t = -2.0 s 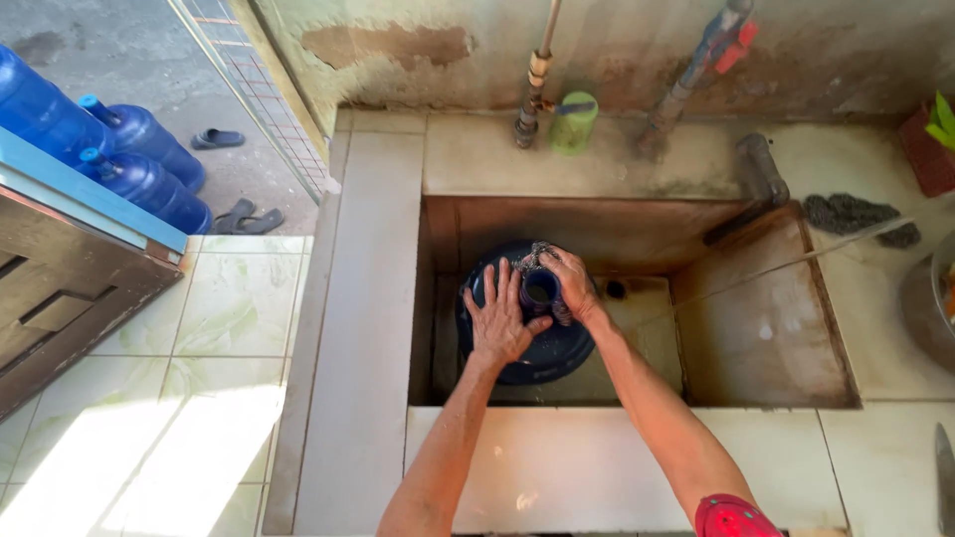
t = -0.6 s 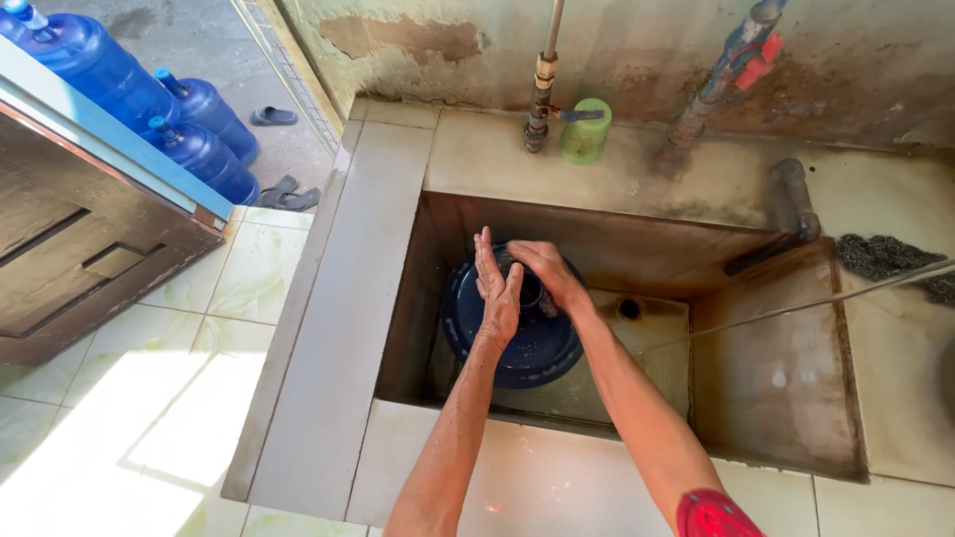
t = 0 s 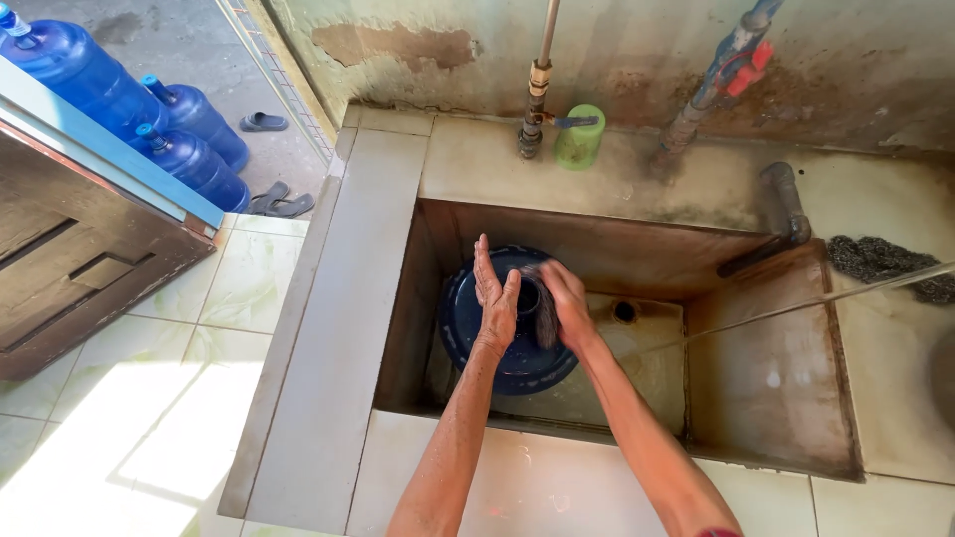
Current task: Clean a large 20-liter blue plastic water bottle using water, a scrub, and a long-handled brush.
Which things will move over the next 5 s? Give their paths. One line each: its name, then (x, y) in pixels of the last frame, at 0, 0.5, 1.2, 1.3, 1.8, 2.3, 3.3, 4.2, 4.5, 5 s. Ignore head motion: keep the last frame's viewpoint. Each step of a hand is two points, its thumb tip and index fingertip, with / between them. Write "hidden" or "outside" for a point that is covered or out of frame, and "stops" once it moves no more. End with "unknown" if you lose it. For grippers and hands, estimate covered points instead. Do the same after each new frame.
large blue plastic water bottle: (509, 321) (511, 320) (505, 316) (501, 314) (497, 327) (497, 315) (487, 332) (511, 343) (517, 350) (593, 365)
steel wool scrubber: (545, 313) (543, 310) (593, 320) (581, 315) (508, 258) (527, 266) (566, 339) (544, 271) (540, 271) (901, 511)
left hand: (520, 272)/(483, 239) (521, 265)/(488, 231) (501, 255)/(507, 257) (507, 259)/(513, 264) (514, 276)/(517, 271) (510, 266)/(506, 267) (503, 329)/(491, 293) (543, 368)/(550, 332) (538, 365)/(543, 328) (660, 337)/(641, 295)
right hand: (544, 271)/(538, 281) (531, 254)/(524, 263) (621, 283)/(620, 291) (605, 281)/(608, 286) (507, 264)/(507, 248) (525, 271)/(526, 258) (561, 315)/(561, 303) (547, 278)/(539, 266) (538, 278)/(540, 266) (899, 473)/(910, 463)

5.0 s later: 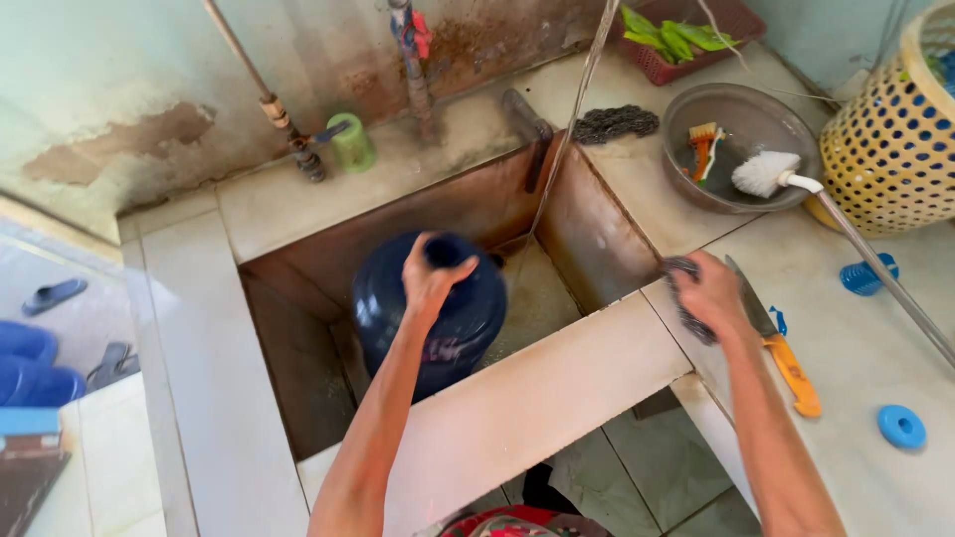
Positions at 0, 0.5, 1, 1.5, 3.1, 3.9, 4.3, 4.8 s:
large blue plastic water bottle: (430, 310) (527, 246) (521, 252) (534, 242) (415, 310) (335, 351) stops
steel wool scrubber: (685, 298) (760, 310) stops
long-handled bottle brush with red grip: (861, 246) (861, 246) (861, 246) (861, 246) (756, 206) (501, 272) (503, 246) (510, 256)
left hand: (474, 263)/(445, 238) (540, 204)/(514, 182) (531, 197)/(506, 188) (520, 205)/(511, 191) (437, 268)/(400, 250) (293, 261)/(301, 238) (375, 267)/(378, 271) (305, 220)/(314, 178)
right hand: (676, 274)/(680, 264) (732, 263)/(733, 236) (496, 225)/(515, 195) (517, 229)/(518, 202) (831, 267)/(828, 246) (476, 284)/(458, 264) (393, 296)/(376, 269) (406, 288)/(393, 276)

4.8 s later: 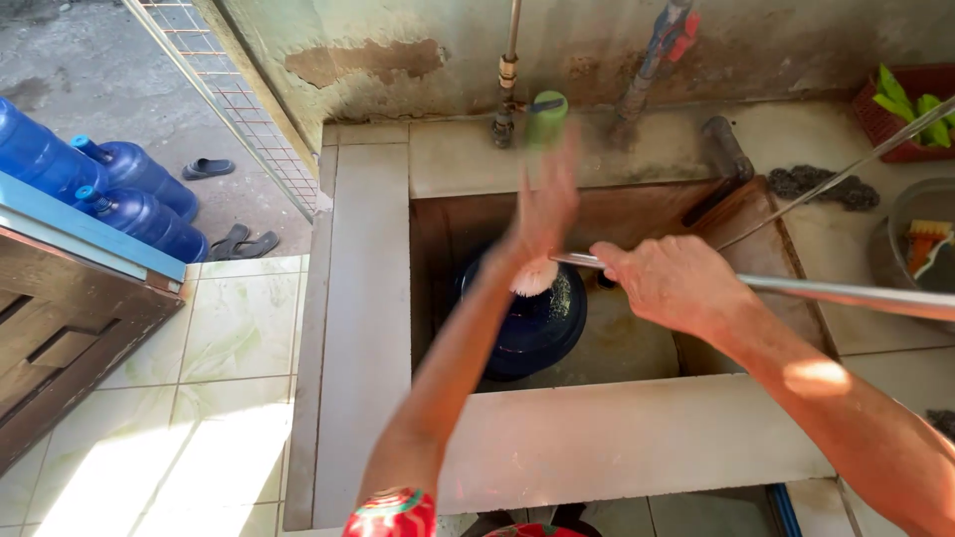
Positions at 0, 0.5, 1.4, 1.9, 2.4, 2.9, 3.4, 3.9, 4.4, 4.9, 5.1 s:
large blue plastic water bottle: (522, 313) (522, 313) (516, 309) (524, 292) (559, 308) (538, 283) (549, 277) (565, 286) (620, 309) stops
long-handled bottle brush with red grip: (731, 280) (719, 288) (664, 285) (560, 273) (564, 254) (564, 254) (564, 254) (564, 254) (565, 265) (541, 254) (541, 243)
gray plastic basin with small brushes: (922, 246) (922, 246) (922, 246) (922, 246) (936, 224) (903, 265) (755, 246) (753, 245) (755, 244) (747, 244) (701, 246)
left hand: (542, 171)/(554, 132) (580, 202)/(583, 166) (506, 279)/(558, 283) (505, 265)/(529, 260) (516, 274)/(533, 272) (472, 249)/(515, 261) (496, 256)/(544, 253) (554, 289)/(509, 253) (586, 269)/(567, 259) (541, 225)/(528, 225) (555, 231)/(538, 230)
right hand: (623, 275)/(607, 257) (592, 281)/(593, 275) (618, 303)/(631, 307) (584, 337)/(563, 305) outside/(918, 306) (929, 340)/(899, 328) (777, 315)/(760, 303) (764, 308)/(748, 300) (762, 306)/(749, 298) (760, 312)/(752, 294) (728, 313)/(716, 295)

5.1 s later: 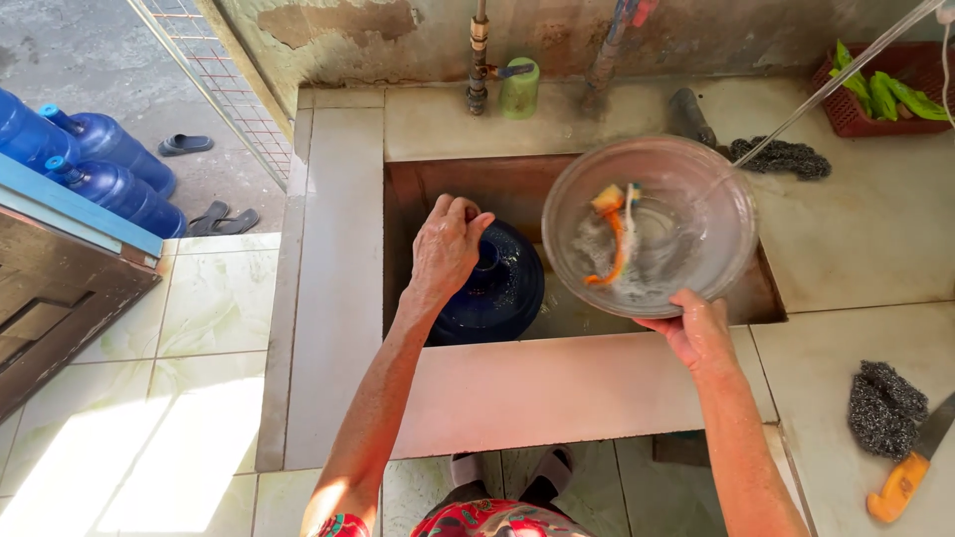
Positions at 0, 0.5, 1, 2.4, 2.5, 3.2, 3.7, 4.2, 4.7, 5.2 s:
large blue plastic water bottle: (482, 285) (482, 285) (482, 285) (482, 285) (482, 285) (314, 302) (151, 406) hidden (207, 350) (299, 231)
long-handled bottle brush with red grip: (472, 228) (479, 219) (477, 219) (421, 255) (421, 255) (448, 257) (567, 265) (581, 508) (504, 393) (523, 335)
gray plastic basin with small brushes: (649, 227) (601, 197) (578, 183) (798, 267) (831, 279) (864, 281) stops
left hand: (489, 215)/(475, 215) (499, 219)/(482, 217) (496, 220)/(479, 216) (409, 296)/(398, 291) (408, 299)/(443, 298) (434, 270)/(467, 255) (453, 243)/(510, 220) (495, 385)/(523, 344) (486, 296)/(488, 286) (523, 244)/(505, 252)
right hand: (675, 294)/(666, 277) (631, 272)/(640, 243) (617, 256)/(650, 212) (790, 326)/(777, 305) (816, 336)/(785, 328) (431, 288)/(443, 262) (438, 299)/(469, 225) (505, 479)/(537, 435) (529, 374)/(512, 379) (541, 352)/(540, 318)

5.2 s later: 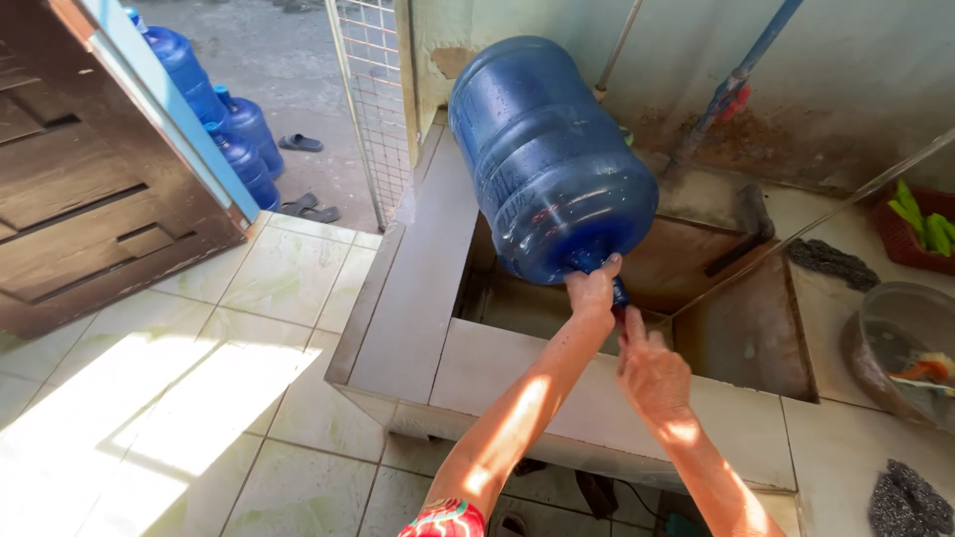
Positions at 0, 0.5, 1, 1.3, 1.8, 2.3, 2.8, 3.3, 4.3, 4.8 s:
large blue plastic water bottle: (549, 164) (516, 172) (513, 171) (530, 172) (552, 162) (503, 164) (491, 171) (479, 164) (481, 162) (451, 159)
long-handled bottle brush with red grip: (622, 316) (608, 333) (617, 311) (613, 322) (600, 330) (586, 326) (650, 357) (598, 344) (539, 320) (574, 327)
left hand: (618, 255)/(590, 263) (581, 254)/(582, 258) (582, 248)/(578, 252) (595, 246)/(567, 267) (604, 260)/(567, 270) (567, 249)/(565, 254) (544, 224)/(552, 235) (507, 223)/(533, 237) (519, 256)/(533, 268) (518, 244)/(524, 250)
right hand: (623, 341)/(629, 312) (627, 348)/(598, 345) (620, 331)/(619, 295) (612, 338)/(611, 312) (589, 350)/(595, 314) (591, 342)/(584, 306) (765, 490)/(735, 418) (695, 475)/(663, 393) (547, 338)/(547, 311) (621, 384)/(635, 382)

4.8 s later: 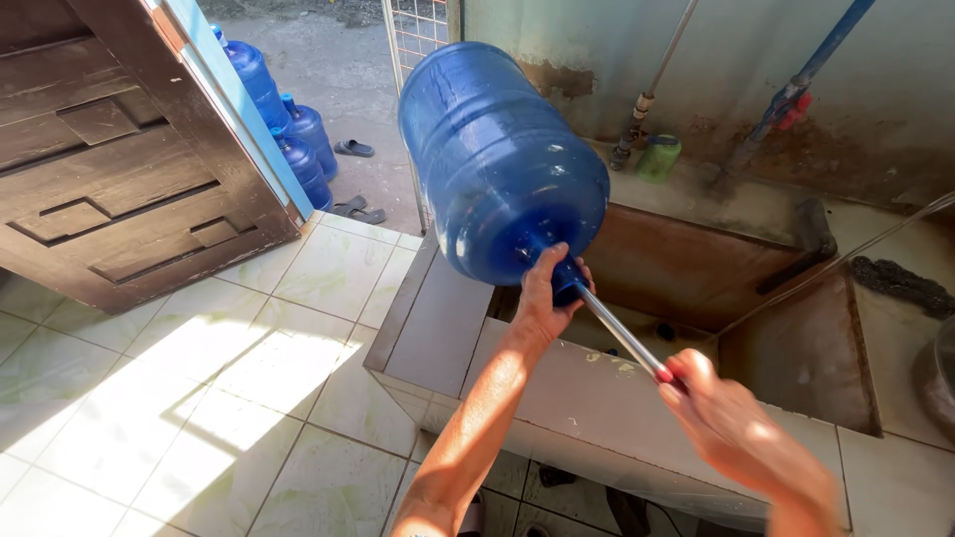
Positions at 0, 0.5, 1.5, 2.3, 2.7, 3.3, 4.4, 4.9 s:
large blue plastic water bottle: (503, 164) (522, 170) (549, 181) (537, 178) (499, 169) (507, 165) (550, 160) (530, 157)
long-handled bottle brush with red grip: (612, 325) (678, 395) (610, 345) (589, 333) (628, 367) (574, 345) (646, 387) (580, 327)
left hand: (562, 245)/(568, 252) (555, 250)/(572, 258) (592, 282)/(597, 285) (572, 274)/(585, 280) (560, 263)/(556, 264) (541, 274)/(555, 274) (571, 260)/(585, 264) (571, 268)/(566, 275)
right hand: (658, 387)/(674, 387) (816, 530)/(803, 506) (621, 382)/(632, 374) (589, 349)/(599, 337) (706, 476)/(712, 461) (592, 391)/(599, 389) (734, 523)/(736, 501) (585, 366)/(598, 361)

